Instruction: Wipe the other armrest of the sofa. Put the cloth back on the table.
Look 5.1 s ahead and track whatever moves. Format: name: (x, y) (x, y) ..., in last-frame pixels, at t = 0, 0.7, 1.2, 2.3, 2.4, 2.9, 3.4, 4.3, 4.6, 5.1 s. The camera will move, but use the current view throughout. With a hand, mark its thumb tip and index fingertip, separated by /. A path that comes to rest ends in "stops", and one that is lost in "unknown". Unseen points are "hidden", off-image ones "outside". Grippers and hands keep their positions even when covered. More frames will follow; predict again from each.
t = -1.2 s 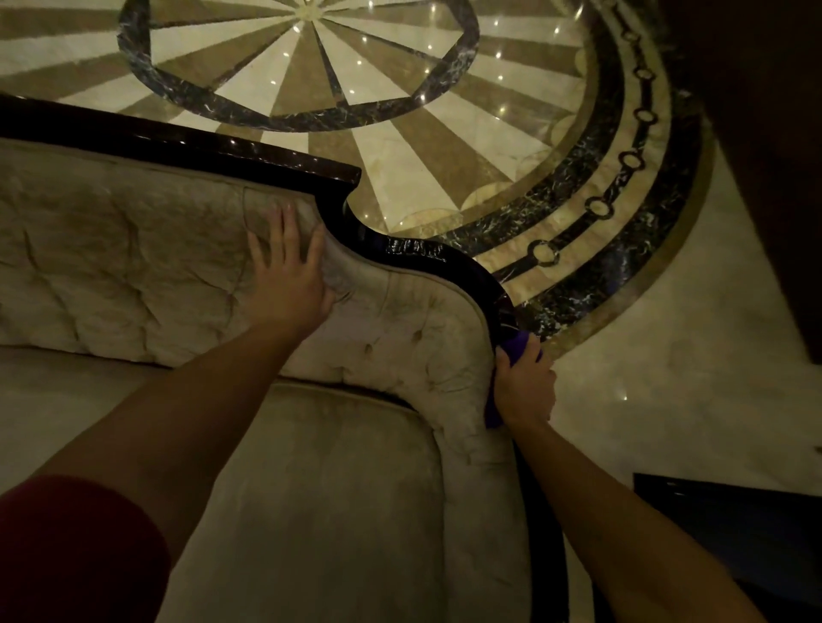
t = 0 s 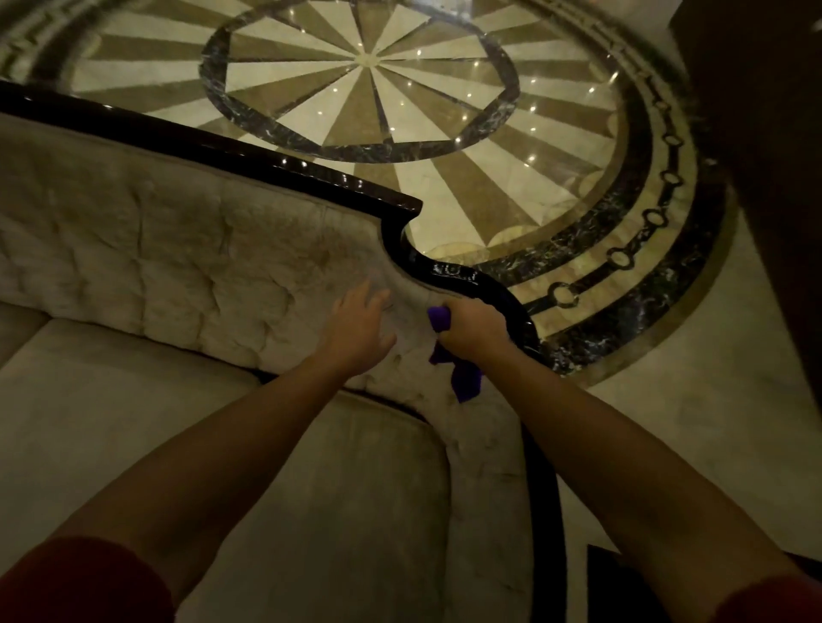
purple cloth: (453, 356) (502, 520) outside outside outside outside outside outside outside outside
left hand: (393, 330)/(384, 292) (450, 424)/(496, 447) (281, 613)/(353, 557) outside outside outside outside outside outside outside
right hand: (444, 334)/(447, 321) (485, 501)/(477, 436) outside/(258, 607) outside outside outside outside outside outside outside

